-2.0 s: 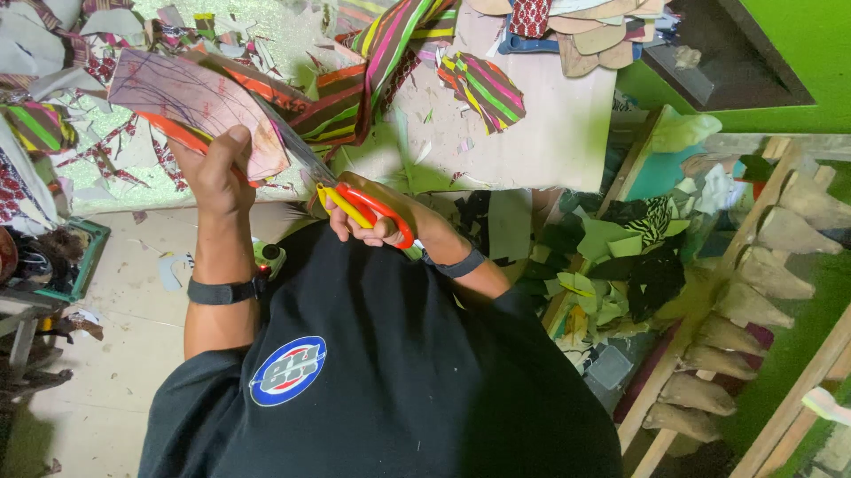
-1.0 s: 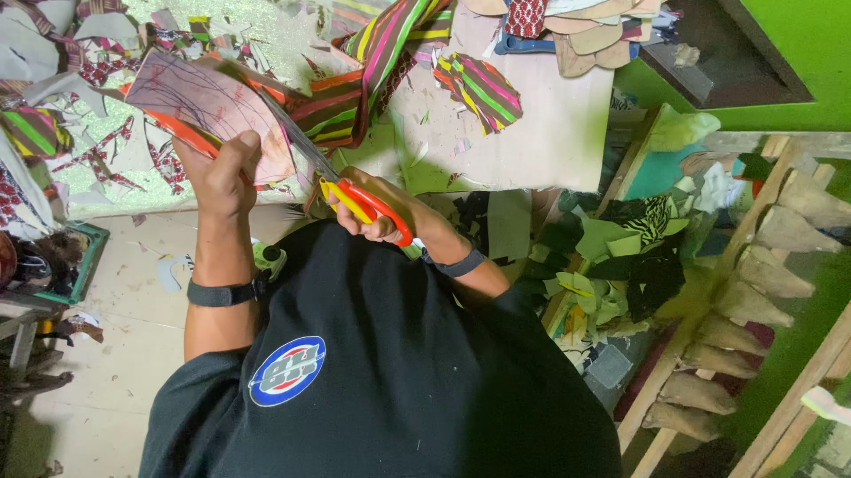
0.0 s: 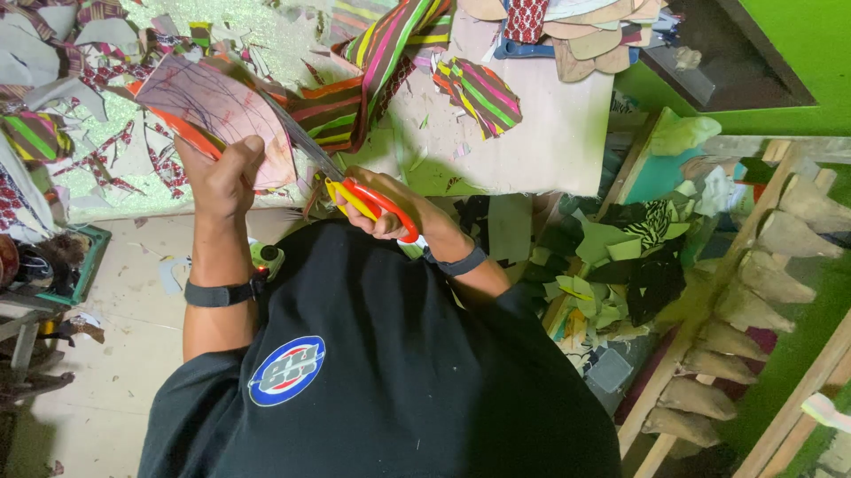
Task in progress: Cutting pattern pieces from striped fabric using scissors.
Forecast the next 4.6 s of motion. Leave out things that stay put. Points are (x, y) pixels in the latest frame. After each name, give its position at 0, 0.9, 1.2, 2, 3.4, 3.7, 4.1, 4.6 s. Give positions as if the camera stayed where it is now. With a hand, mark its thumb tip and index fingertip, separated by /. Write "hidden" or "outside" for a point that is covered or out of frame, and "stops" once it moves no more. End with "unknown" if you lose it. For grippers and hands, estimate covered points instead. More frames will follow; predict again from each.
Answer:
scissors with orange and yellow handles: (334, 174) (337, 171) (337, 167) (339, 167) (364, 115) (364, 119) (324, 135) (257, 139)
pink pattern template with striped fabric piece: (221, 116) (233, 118) (237, 118) (254, 126) (308, 191) (286, 197) (241, 196) (153, 211)
long striped fabric strip: (376, 61) (376, 61) (376, 61) (376, 61) (411, 81) (405, 95) (379, 105) (332, 111)
left hand: (250, 143)/(218, 89) (258, 143)/(234, 95) (262, 144)/(241, 98) (273, 150)/(258, 112) (304, 216)/(303, 191) (285, 216)/(291, 198) (244, 214)/(255, 190) (168, 231)/(171, 186)
right hand: (357, 173)/(344, 193) (381, 229)/(346, 199) (373, 229)/(347, 195) (361, 222)/(344, 196) (352, 173)/(336, 133) (338, 188)/(328, 147) (288, 198)/(298, 159) (219, 201)/(230, 176)

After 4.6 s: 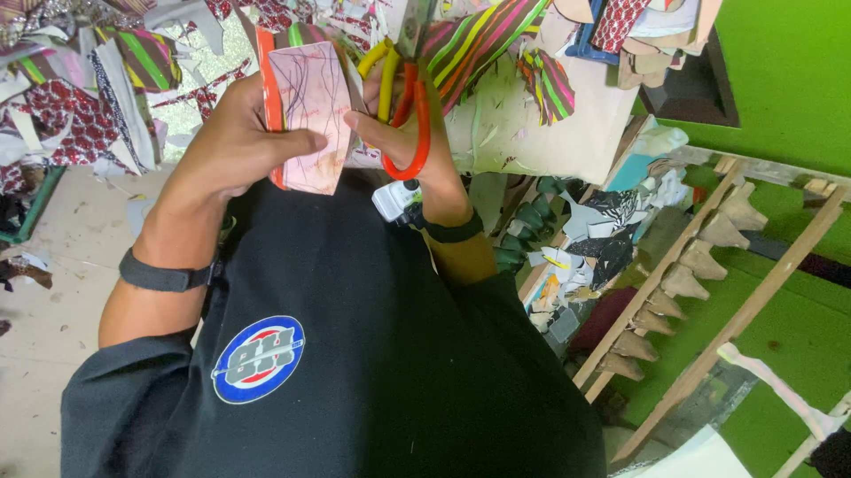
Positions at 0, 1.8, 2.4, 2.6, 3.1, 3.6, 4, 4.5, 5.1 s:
scissors with orange and yellow handles: (406, 60) (538, 123) (619, 175) (616, 164) (582, 134) (465, 155) (412, 148) (400, 133) (389, 127)
pink pattern template with striped fabric piece: (311, 114) hidden hidden hidden (407, 47) (377, 69) (366, 62) (357, 67) (342, 71)
long striped fabric strip: (479, 46) hidden hidden hidden (483, 99) (478, 104) stops
right hand: (348, 119)/(364, 94) (523, 144)/(526, 134) (603, 196)/(604, 179) (601, 187)/(606, 169) (573, 164)/(574, 144) (478, 179)/(451, 172) (419, 181)/(410, 170) (401, 164)/(399, 150) (397, 163)/(392, 142)

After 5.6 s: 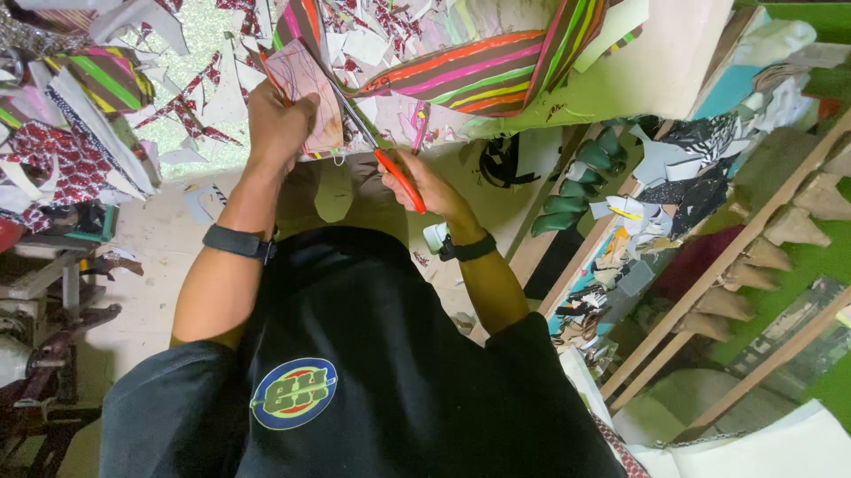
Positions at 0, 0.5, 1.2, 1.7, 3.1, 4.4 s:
pink pattern template with striped fabric piece: (306, 94) (304, 94) (294, 105) (296, 108) (301, 114) (307, 119)
left hand: (314, 98)/(315, 85) (314, 97)/(317, 90) (310, 106)/(309, 90) (311, 110)/(310, 93) (314, 115)/(313, 97) (320, 125)/(322, 108)
right hand: (385, 178)/(381, 172) (384, 174)/(384, 168) (394, 181)/(383, 172) (403, 189)/(377, 177) (404, 203)/(383, 179) (390, 150)/(374, 166)

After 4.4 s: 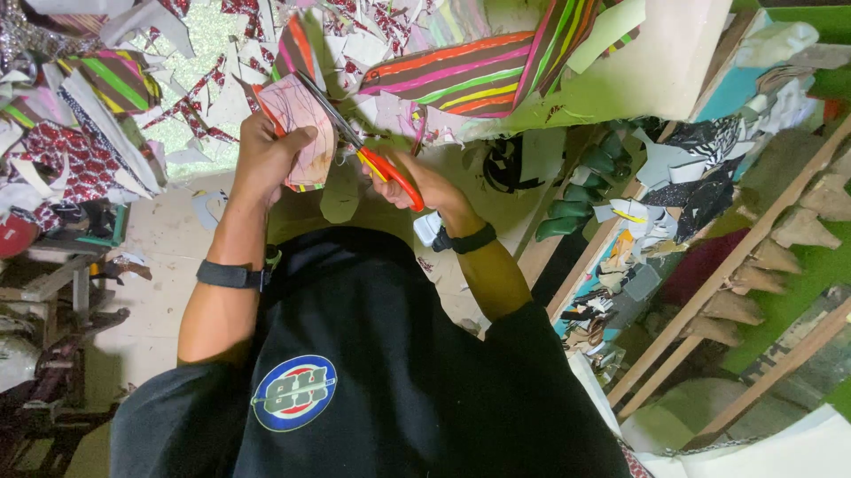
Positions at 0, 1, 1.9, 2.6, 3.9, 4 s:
left hand: (312, 133)/(314, 116) (308, 133)/(303, 101) (310, 135)/(305, 103) (314, 139)/(311, 106) (316, 140)/(315, 113) (317, 142)/(316, 113)
right hand: (382, 158)/(368, 173) (391, 201)/(366, 168) (393, 199)/(368, 168) (383, 185)/(365, 167) (382, 190)/(363, 167) (392, 187)/(367, 166)

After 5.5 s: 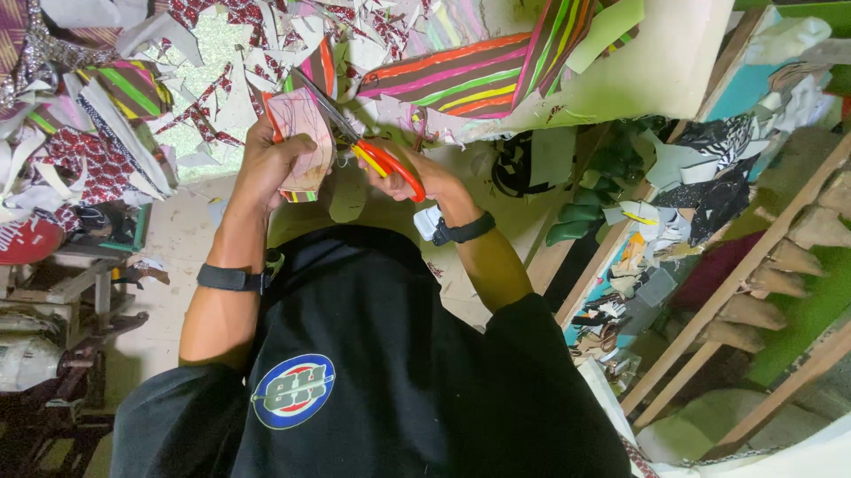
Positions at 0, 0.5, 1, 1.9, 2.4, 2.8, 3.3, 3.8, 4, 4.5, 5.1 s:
left hand: (312, 146)/(312, 117) (313, 147)/(315, 124) (308, 144)/(306, 116) (305, 126)/(290, 112) (299, 128)/(289, 100) stops
right hand: (391, 201)/(362, 166) (383, 184)/(360, 163) (382, 190)/(360, 162) (372, 189)/(356, 170) (387, 205)/(358, 169) (387, 206)/(358, 169) (384, 207)/(360, 172) (383, 204)/(358, 172) (377, 204)/(355, 171) (378, 199)/(355, 168) (373, 191)/(353, 168)

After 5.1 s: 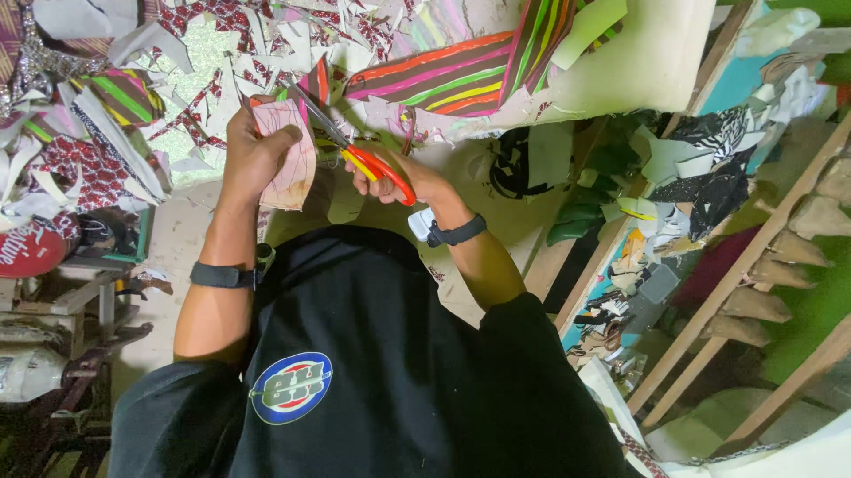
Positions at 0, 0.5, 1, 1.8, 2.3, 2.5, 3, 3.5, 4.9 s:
scissors with orange and yellow handles: (346, 146) (346, 143) (345, 144) (347, 142) (350, 142) (352, 141) (358, 142) (357, 129) (475, 63)
pink pattern template with striped fabric piece: (286, 153) (285, 152) (284, 153) (284, 153) (286, 155) (287, 155) (292, 162) (288, 156) (241, 137)
left hand: (294, 131)/(284, 106) (295, 132)/(286, 107) (295, 134)/(284, 106) (295, 132)/(282, 106) (298, 134)/(289, 109) (300, 133)/(290, 109) (306, 138)/(292, 106) (303, 134)/(282, 103) (244, 113)/(219, 82)
right hand: (368, 191)/(349, 169) (381, 198)/(351, 164) (378, 198)/(353, 168) (384, 201)/(356, 168) (389, 201)/(360, 169) (371, 176)/(366, 172) (385, 164)/(366, 171) (384, 169)/(372, 161) (469, 91)/(460, 63)

